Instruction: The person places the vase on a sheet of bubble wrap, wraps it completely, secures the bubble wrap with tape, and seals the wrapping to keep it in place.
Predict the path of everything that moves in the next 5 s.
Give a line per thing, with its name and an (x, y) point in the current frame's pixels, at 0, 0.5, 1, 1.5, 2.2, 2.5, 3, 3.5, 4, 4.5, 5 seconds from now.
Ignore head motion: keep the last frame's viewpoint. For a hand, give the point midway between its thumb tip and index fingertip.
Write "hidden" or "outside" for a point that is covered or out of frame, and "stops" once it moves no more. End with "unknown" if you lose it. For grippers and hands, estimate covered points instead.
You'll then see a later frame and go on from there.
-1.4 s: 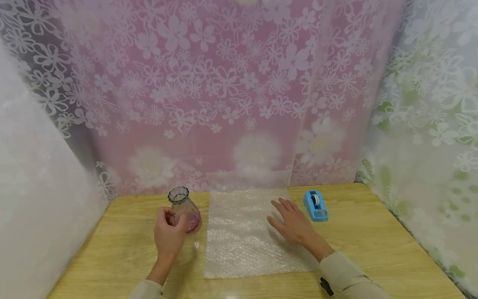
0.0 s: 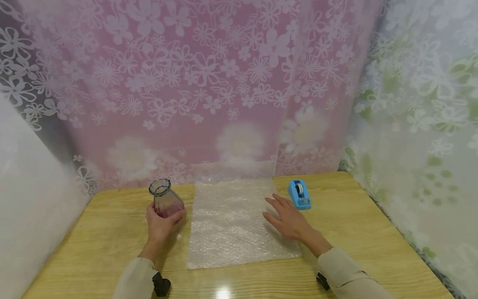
pink and blue glass vase: (167, 201) (166, 202) (166, 204) (160, 199) (189, 196) (205, 200) (224, 208) (237, 215) (243, 219) (246, 220) (247, 219)
left hand: (175, 205) (172, 205) (173, 206) (171, 203) (194, 202) (205, 204) (221, 208) (233, 215) (240, 218) stops
right hand: (270, 206) (266, 206) (266, 205) (261, 200) (267, 196) (269, 198) (263, 203) (257, 212) (251, 215) (251, 212) (251, 217)

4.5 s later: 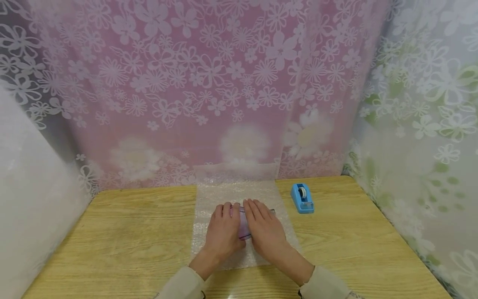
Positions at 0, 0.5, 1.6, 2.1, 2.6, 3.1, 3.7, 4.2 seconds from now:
pink and blue glass vase: (249, 223) (251, 222) (254, 222) (253, 229) (253, 238) (252, 243) stops
left hand: (245, 222) (246, 220) (245, 222) (244, 227) (247, 239) (246, 243) (244, 244) (242, 243)
right hand: (255, 215) (255, 220) (261, 217) (254, 227) (252, 238) (251, 242) stops

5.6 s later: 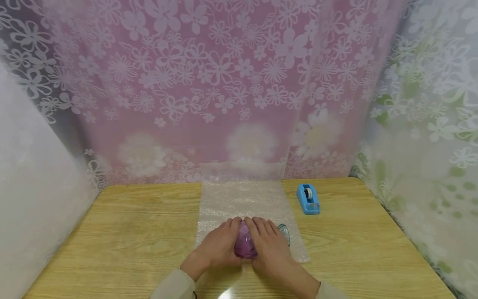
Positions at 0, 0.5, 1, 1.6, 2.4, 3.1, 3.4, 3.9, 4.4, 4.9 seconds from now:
pink and blue glass vase: (255, 238) (256, 238) (256, 238) (255, 236) (254, 233) (254, 232) stops
left hand: (248, 239) (251, 238) (252, 239) (249, 237) (248, 235) (248, 233) (249, 233) (249, 227) stops
right hand: (253, 238) (251, 239) (252, 239) (250, 236) (250, 236) (249, 234) (250, 233) (249, 229) stops

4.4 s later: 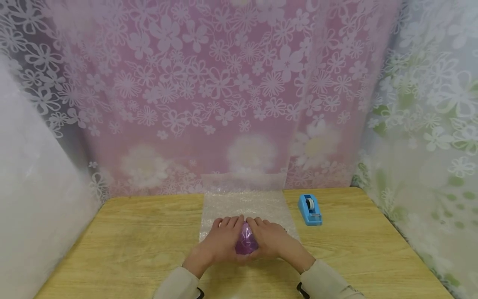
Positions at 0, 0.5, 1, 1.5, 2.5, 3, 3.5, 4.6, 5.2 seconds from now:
left hand: (252, 237) (251, 239) (250, 244) (250, 245) (249, 242) (249, 245) (248, 246) (250, 236) (249, 241)

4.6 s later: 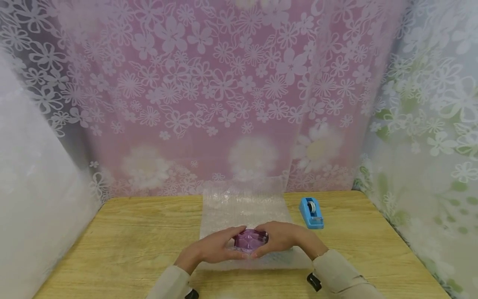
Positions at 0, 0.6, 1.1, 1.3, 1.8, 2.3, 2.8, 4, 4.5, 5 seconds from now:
pink and blue glass vase: (258, 241) (255, 243) (254, 248) (255, 248) (256, 247) (257, 245) (254, 244) (259, 252) (258, 248) (257, 248)
bubble wrap sheet: (248, 226) (245, 227) (244, 231) (245, 231) (244, 231) (245, 232) (243, 231) (251, 237) (249, 235) (248, 234)
left hand: (252, 239) (250, 243) (253, 249) (255, 250) (253, 246) (251, 241) (248, 238) (254, 244) (249, 235) (244, 242)
right hand: (257, 243) (255, 245) (252, 250) (254, 251) (256, 244) (253, 267) (255, 257) (258, 247) (258, 244) (253, 239)

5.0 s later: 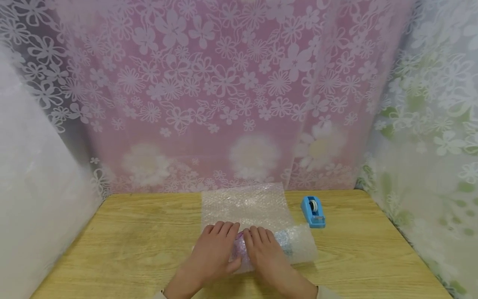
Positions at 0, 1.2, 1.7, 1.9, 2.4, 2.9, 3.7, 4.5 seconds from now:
left hand: (245, 241) (246, 246) (248, 248) (250, 250) (249, 257) (250, 262) (252, 263) (254, 259)
right hand: (255, 238) (256, 241) (255, 244) (255, 248) (255, 254) (254, 260) (257, 257) (258, 251)

